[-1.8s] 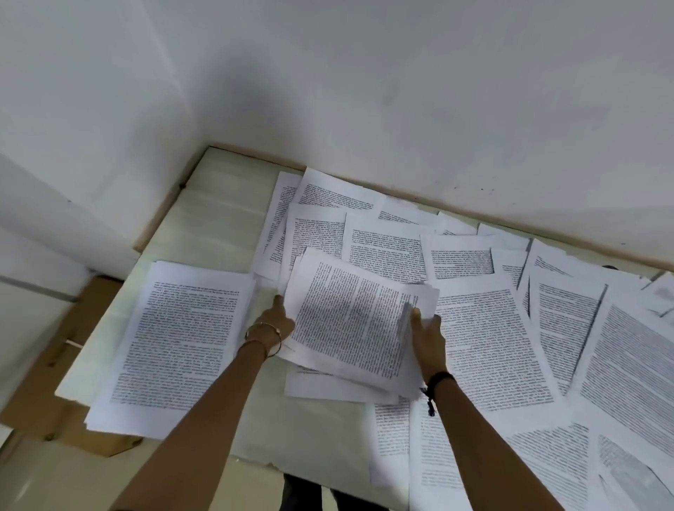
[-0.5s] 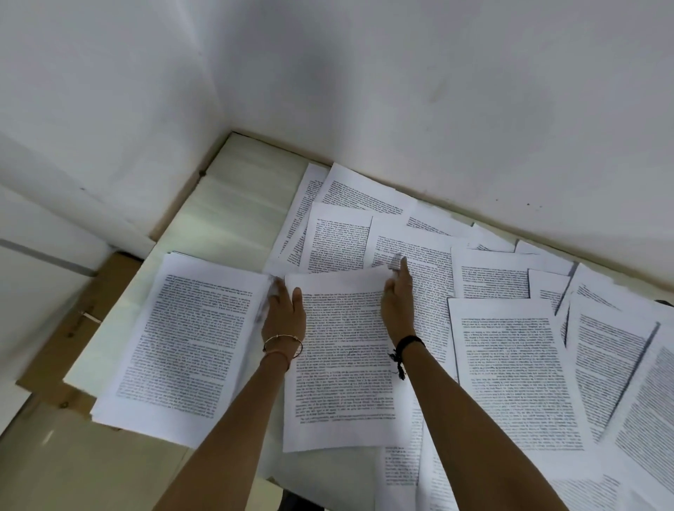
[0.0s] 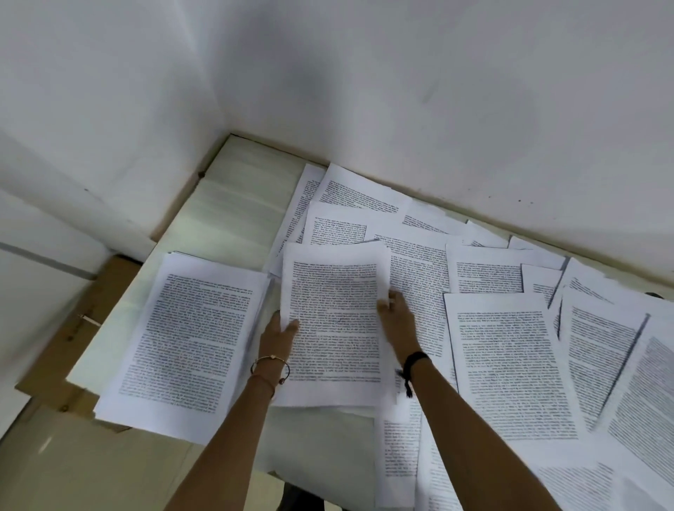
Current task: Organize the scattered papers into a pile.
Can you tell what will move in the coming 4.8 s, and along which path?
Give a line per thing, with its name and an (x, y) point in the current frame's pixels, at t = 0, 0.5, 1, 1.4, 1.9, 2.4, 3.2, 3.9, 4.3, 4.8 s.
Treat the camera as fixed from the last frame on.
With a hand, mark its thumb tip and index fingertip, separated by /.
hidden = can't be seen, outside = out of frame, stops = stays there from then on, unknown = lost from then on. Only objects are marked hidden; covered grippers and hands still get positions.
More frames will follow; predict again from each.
thick stack of printed papers: (186, 343) (186, 343) (198, 347) (198, 326) (186, 324) stops
bundle of printed papers: (334, 322) (219, 328) (195, 345) hidden hidden hidden hidden hidden hidden hidden
bundle of printed papers: (413, 274) (413, 274) (413, 274) (413, 274) (365, 280) (373, 244) (371, 241) (414, 269) (347, 263) (315, 299)
left hand: (303, 319)/(293, 313) (157, 323)/(150, 306) (152, 349)/(138, 328) (154, 318)/(138, 297) (303, 300)/(297, 288) (326, 253)/(323, 236) (338, 231)/(329, 229) (396, 280)/(387, 267) (310, 266)/(306, 256) (298, 298)/(295, 283)
right hand: (383, 298)/(382, 294) (267, 335)/(272, 325) (245, 352)/(245, 348) (250, 326)/(246, 322) (339, 322)/(383, 296) (371, 278)/(375, 248) (407, 272)/(443, 273) (445, 289)/(465, 280) (424, 284)/(427, 286) (363, 308)/(373, 292)

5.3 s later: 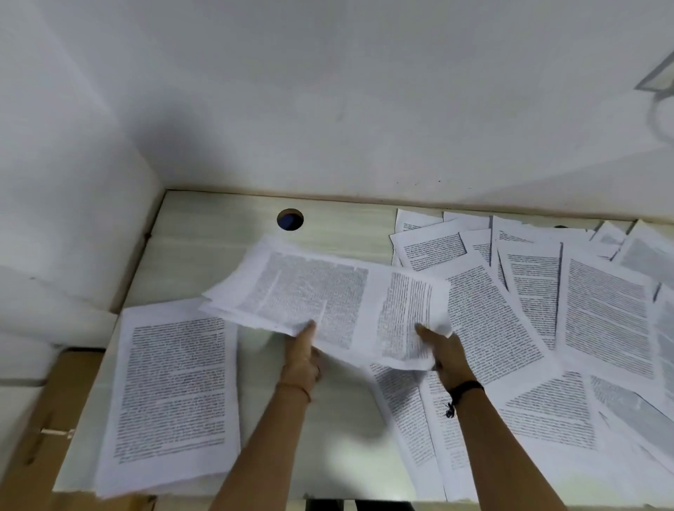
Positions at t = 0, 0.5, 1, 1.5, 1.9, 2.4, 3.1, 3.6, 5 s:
bundle of printed papers: (321, 302) (326, 301) (331, 287) (317, 294) (314, 303) (328, 289) (343, 294) (338, 311) (158, 395)
left hand: (316, 322)/(316, 319) (241, 303)/(232, 290) (280, 300)/(253, 301) (279, 316)/(274, 311) (279, 321)/(266, 319) (319, 322)/(301, 311) (279, 317)/(270, 309) (281, 329)/(272, 330) (116, 437)/(99, 423)
right hand: (412, 327)/(413, 323) (433, 339)/(438, 322) (400, 324)/(392, 332) (372, 286)/(375, 283) (373, 309)/(368, 304) (380, 308)/(392, 300) (399, 288)/(397, 288) (366, 325)/(373, 311) (222, 395)/(233, 384)

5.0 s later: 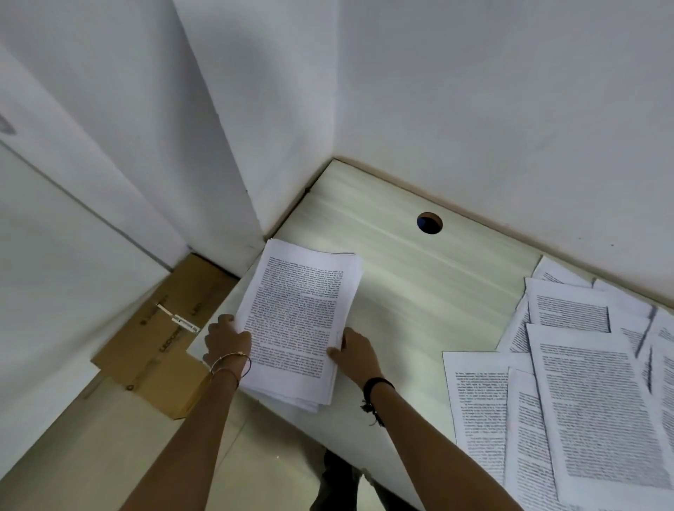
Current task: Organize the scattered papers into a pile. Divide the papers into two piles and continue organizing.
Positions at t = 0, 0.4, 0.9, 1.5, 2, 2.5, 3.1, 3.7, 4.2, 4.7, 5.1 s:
thick stack of printed papers: (293, 325) (308, 321) (395, 287) (400, 282) stops
bundle of printed papers: (600, 411) (600, 411) (600, 411) (604, 416) (589, 413) (558, 439) (505, 426) (512, 397) (499, 386) (510, 329) (559, 392)
printed paper sheet: (664, 385) (664, 385) (664, 385) (664, 385) (664, 385) (664, 385) (664, 385) (664, 385) (664, 385) (664, 385) outside
left hand: (244, 336)/(233, 319) (258, 330)/(250, 311) (350, 297)/(342, 270) (434, 353)/(440, 340) (498, 434)/(478, 420) (551, 445)/(527, 415) (480, 426)/(459, 404) (463, 374)/(448, 362) (480, 368)/(463, 345) (486, 308)/(474, 280) (536, 360)/(518, 333)
right hand: (328, 346)/(337, 342) (348, 351)/(349, 354) (433, 329)/(435, 324) (551, 406)/(555, 392) (629, 461)/(660, 452) (619, 487)/(621, 477) (589, 471)/(588, 451) (569, 422)/(573, 392) (560, 402)/(551, 400) (623, 445)/(658, 432) outside

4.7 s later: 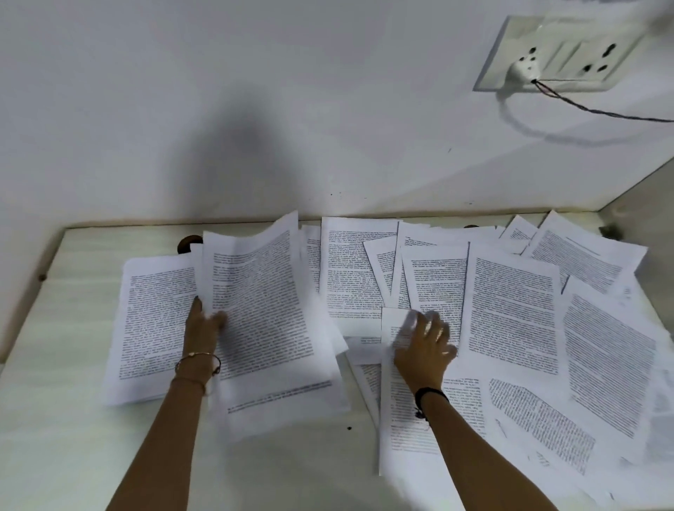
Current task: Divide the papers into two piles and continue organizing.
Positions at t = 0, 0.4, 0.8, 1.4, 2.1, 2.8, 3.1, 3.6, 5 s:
bundle of printed papers: (263, 316) (341, 342) (367, 352) (358, 390) (363, 365) (314, 404) (294, 420) (291, 437) (303, 415)
printed paper sheet: (435, 295) (448, 292) (411, 295) (351, 339) hidden hidden hidden hidden hidden
printed paper sheet: (514, 314) (520, 315) (469, 317) (417, 324) (349, 348) (303, 392) (284, 405) (278, 414) hidden
printed paper sheet: (432, 395) (432, 395) (432, 395) (432, 395) (432, 395) (410, 386) (405, 357) (347, 372) (298, 394)
left hand: (226, 312)/(212, 291) (298, 330)/(284, 312) (322, 360)/(295, 317) (334, 351)/(329, 349) (336, 359)/(316, 334) (273, 406)/(254, 385) (264, 416)/(241, 404) (258, 413)/(263, 402) (276, 414)/(270, 400)
right hand: (399, 354)/(419, 327) (447, 344)/(482, 323) (420, 351)/(423, 329) (447, 345)/(476, 321) (394, 353)/(399, 336) (449, 374)/(454, 375) (441, 343)/(432, 342) (327, 387)/(308, 376) (342, 380)/(358, 356)

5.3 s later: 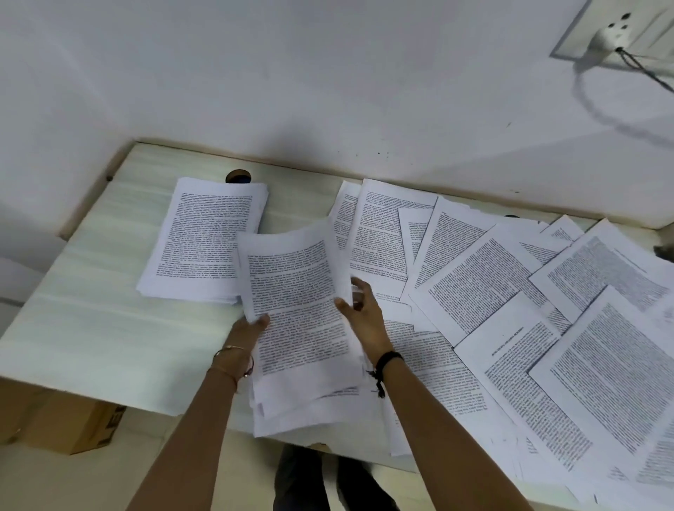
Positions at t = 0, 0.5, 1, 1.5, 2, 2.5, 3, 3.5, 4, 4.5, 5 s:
thick stack of printed papers: (205, 238) (205, 238) (205, 238) (205, 238) (205, 238) (205, 238) (205, 238) (215, 244) (215, 245) (251, 242) (240, 240)
bundle of printed papers: (298, 316) (321, 295) (351, 314) (351, 303) (308, 291) (305, 322) (261, 251) (203, 230) hidden hidden hidden
left hand: (269, 313)/(269, 309) (312, 330)/(305, 318) (292, 288)/(279, 283) (286, 272)/(287, 290) (284, 308)/(270, 308) (272, 325)/(258, 311) (217, 255)/(207, 233) (161, 265)/(152, 242) (157, 262)/(155, 240) (204, 261)/(195, 236) (297, 247)/(300, 236)
right hand: (335, 297)/(346, 281) (363, 327)/(367, 321) (435, 312)/(432, 332) (413, 306)/(412, 315) (377, 297)/(382, 299) (345, 297)/(358, 280) (301, 269)/(298, 259) (251, 257)/(248, 252) (244, 256)/(248, 256) (282, 260)/(285, 257) (373, 270)/(381, 256)

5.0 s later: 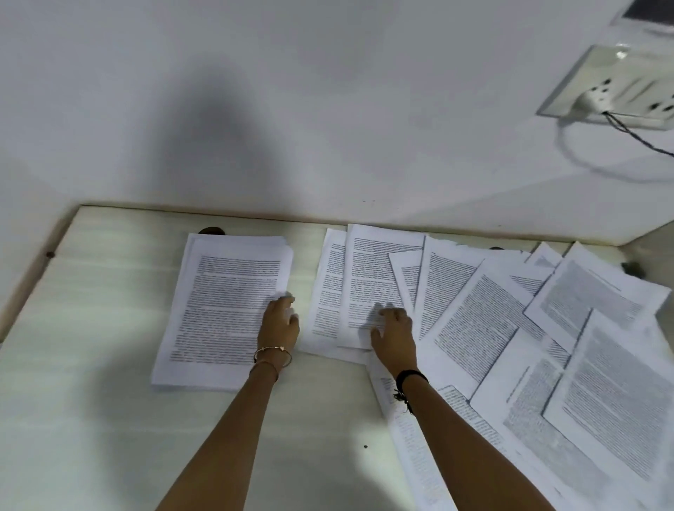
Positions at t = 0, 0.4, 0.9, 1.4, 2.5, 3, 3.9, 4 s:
bundle of printed papers: (384, 287) (397, 294) (424, 299) (404, 300) (388, 331) (377, 325) (313, 301) (313, 307)
printed paper sheet: (427, 432) (427, 432) (427, 432) (427, 432) (427, 432) (427, 432) (422, 415) (439, 391)
left hand: (293, 316)/(293, 301) (352, 302)/(341, 289) (407, 297)/(389, 297) (383, 314)/(373, 311) (355, 342)/(334, 332) (347, 335)/(332, 329) (307, 329)/(288, 315) (300, 333)/(283, 318)
right hand: (376, 329)/(382, 311) (446, 326)/(489, 315) (444, 327)/(458, 297) (398, 326)/(428, 292) (444, 322)/(465, 322) (428, 331)/(438, 305) (437, 371)/(434, 362) (465, 358)/(465, 363)

